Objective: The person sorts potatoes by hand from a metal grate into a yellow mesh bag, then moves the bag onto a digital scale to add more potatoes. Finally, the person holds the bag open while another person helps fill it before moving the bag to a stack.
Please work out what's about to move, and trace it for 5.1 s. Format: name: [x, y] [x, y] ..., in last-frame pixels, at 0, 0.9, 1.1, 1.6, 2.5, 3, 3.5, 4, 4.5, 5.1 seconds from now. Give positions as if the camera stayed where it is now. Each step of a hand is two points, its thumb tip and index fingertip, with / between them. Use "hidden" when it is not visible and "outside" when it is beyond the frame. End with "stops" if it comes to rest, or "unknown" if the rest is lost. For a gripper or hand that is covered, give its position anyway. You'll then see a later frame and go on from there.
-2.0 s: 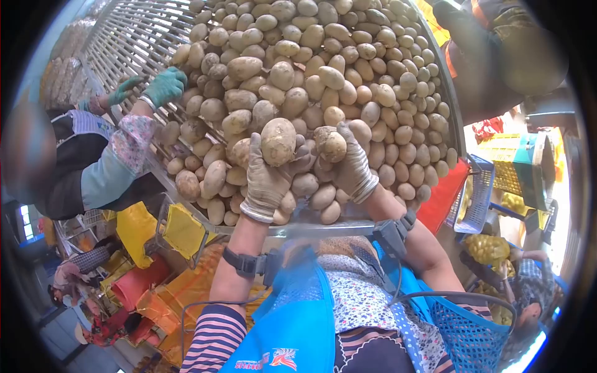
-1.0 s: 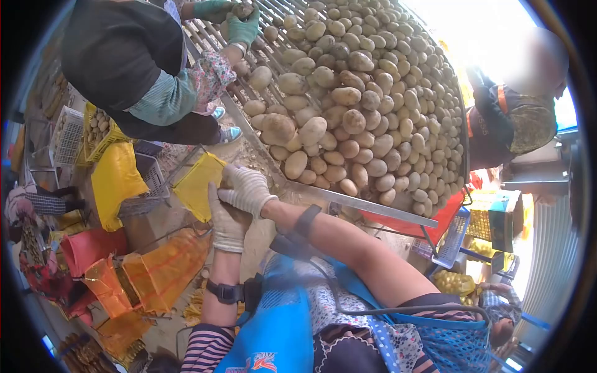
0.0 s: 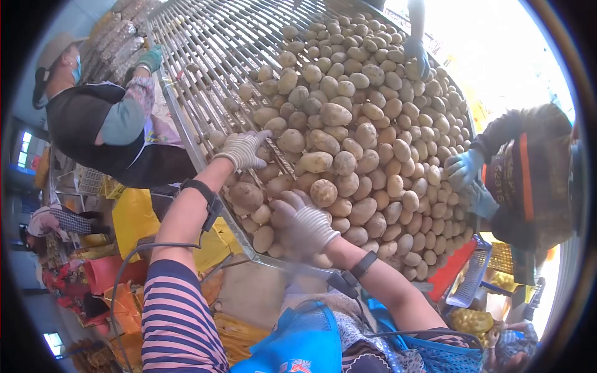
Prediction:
round scuffed potato: [324, 193] [324, 193] [324, 193] [324, 193] [324, 193] [308, 176] [220, 218] hidden hidden hidden
left hand: [263, 166]/[265, 136] [95, 219]/[92, 212] [134, 239]/[126, 214] [138, 244]/[161, 237] [248, 182]/[242, 155] [273, 178]/[271, 169] [198, 220]/[228, 210] [196, 233]/[202, 232] [362, 151]/[370, 133] [382, 176]/[380, 171]
right hand: [292, 230]/[276, 206] [183, 246]/[185, 248] [165, 229]/[161, 237] [218, 253]/[220, 264] [331, 228]/[336, 216] [302, 192]/[318, 170] [315, 212]/[315, 200] [357, 239]/[356, 230] [361, 177]/[359, 159] [396, 172]/[393, 170]

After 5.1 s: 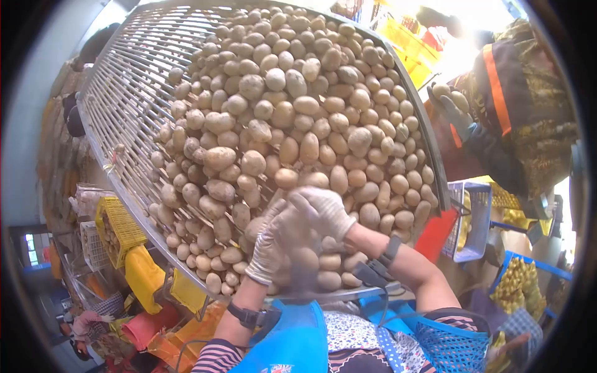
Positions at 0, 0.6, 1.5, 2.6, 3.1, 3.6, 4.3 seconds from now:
large pale potato: hidden hidden hidden [212, 218] [187, 302] hidden hidden
yellowish potato: hidden hidden hidden [257, 207] [190, 312] hidden hidden
left hand: [272, 217]/[281, 202] [219, 231]/[227, 204] [168, 283]/[170, 275] [196, 213]/[216, 202] [180, 303]/[187, 293] [214, 246]/[202, 233] [229, 228]/[248, 214]
right hand: [295, 200]/[296, 196] [286, 168]/[288, 154] [244, 191]/[240, 182] [270, 185]/[242, 197] [196, 317]/[196, 301] [301, 232]/[298, 220] [309, 174]/[301, 167]

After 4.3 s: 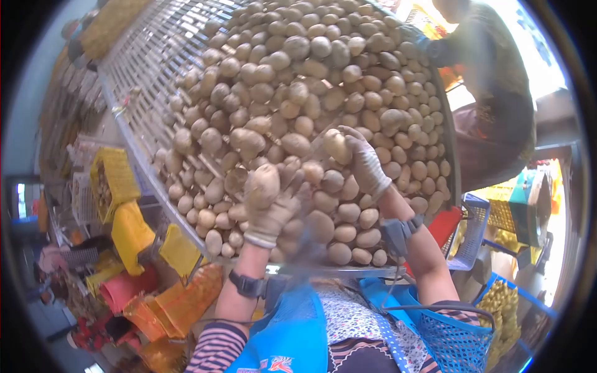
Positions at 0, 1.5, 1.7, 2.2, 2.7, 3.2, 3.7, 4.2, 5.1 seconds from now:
smooth oval potato: hidden [314, 128] [299, 134] [289, 169] [243, 216] [168, 272] hidden hidden hidden
smooth oval potato: hidden [352, 158] [352, 144] [314, 175] [267, 227] [182, 272] hidden hidden hidden
small tan potato: hidden hidden hidden hidden [331, 157] [181, 259] hidden hidden hidden
large round potato: hidden hidden hidden hidden hidden [263, 201] [278, 190] [249, 221] [185, 277]
left hand: [254, 177]/[278, 164] [308, 154]/[312, 121] [308, 136]/[303, 126] [277, 163]/[294, 146] [281, 232]/[266, 198] [162, 268]/[174, 256] [195, 230]/[194, 215] [234, 201]/[250, 199] [171, 262]/[183, 257]
right hand: [348, 135]/[337, 130] [344, 164]/[354, 146] [347, 151]/[357, 134] [381, 70]/[389, 64] [320, 162]/[329, 147] [255, 219]/[252, 209] [283, 179]/[276, 177] [333, 231]/[333, 216] [249, 265]/[250, 259]

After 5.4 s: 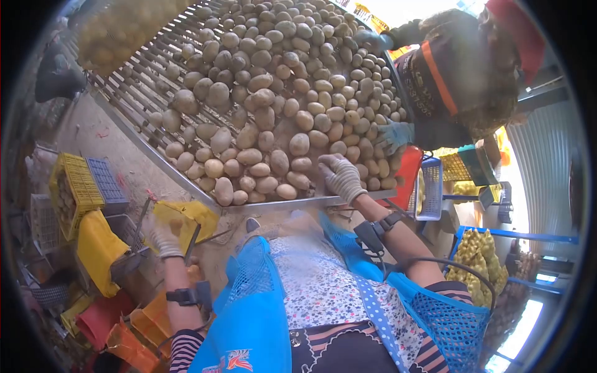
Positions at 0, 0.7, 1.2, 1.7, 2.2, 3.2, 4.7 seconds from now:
tan potato: hidden hidden [267, 127] [213, 145] hidden hidden hidden
left hand: [156, 211]/[161, 207] [303, 125]/[286, 105] [259, 121]/[265, 121] [205, 139]/[223, 135] [164, 217]/[165, 222] [173, 220]/[167, 217] [213, 124]/[227, 119]
right hand: [320, 167]/[320, 162] [321, 70]/[320, 60] [290, 33]/[290, 24] [305, 93]/[302, 72] [293, 41]/[287, 32] [272, 60]/[255, 63] [281, 110]/[267, 122]

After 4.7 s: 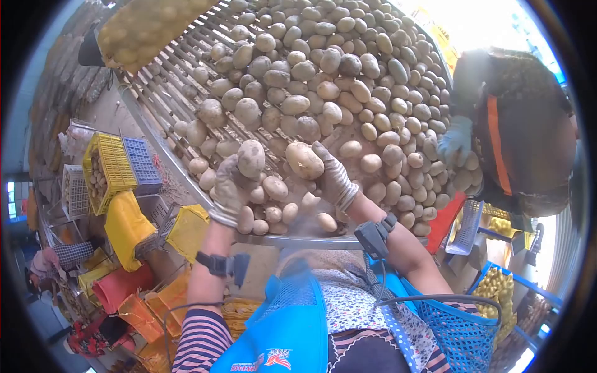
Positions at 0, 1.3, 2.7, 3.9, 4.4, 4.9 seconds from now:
very large brown potato: hidden [231, 168] [162, 234] [192, 257] hidden hidden
left hand: [233, 156]/[251, 149] [204, 142]/[200, 127] [134, 235]/[150, 215] [169, 258]/[187, 239] [206, 278]/[211, 274] [305, 322]/[308, 326]
right hand: [314, 147]/[296, 158] [253, 144]/[225, 152] [162, 224]/[167, 200] [199, 247]/[210, 258] [250, 254]/[251, 246] [289, 281]/[289, 274]

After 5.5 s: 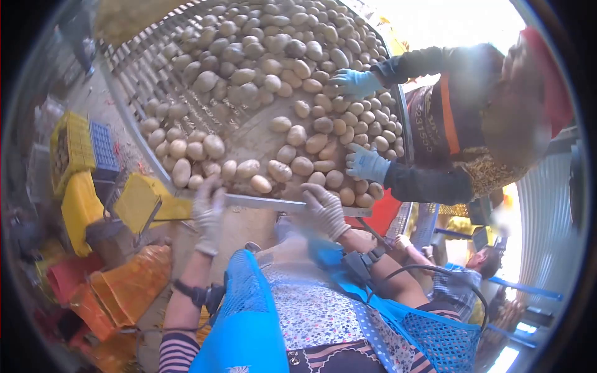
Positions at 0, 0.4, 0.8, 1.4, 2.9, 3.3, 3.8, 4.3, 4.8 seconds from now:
large brown potato: hidden hidden hidden hidden [323, 74] [331, 92] [140, 179] hidden hidden
left hand: [221, 190]/[217, 179] [297, 150]/[308, 126] [268, 83]/[263, 68] [284, 140]/[290, 125] [292, 80]/[297, 79] [287, 75]/[303, 75] [130, 165]/[139, 163] [120, 162]/[118, 162] [298, 55]/[302, 53]
right hand: [303, 196]/[300, 190] [336, 156]/[335, 148] [303, 161]/[302, 140] [314, 101]/[313, 88] [330, 68]/[319, 66] [348, 83]/[323, 81] [309, 100]/[303, 85] [239, 90]/[235, 77] [305, 86]/[306, 80]

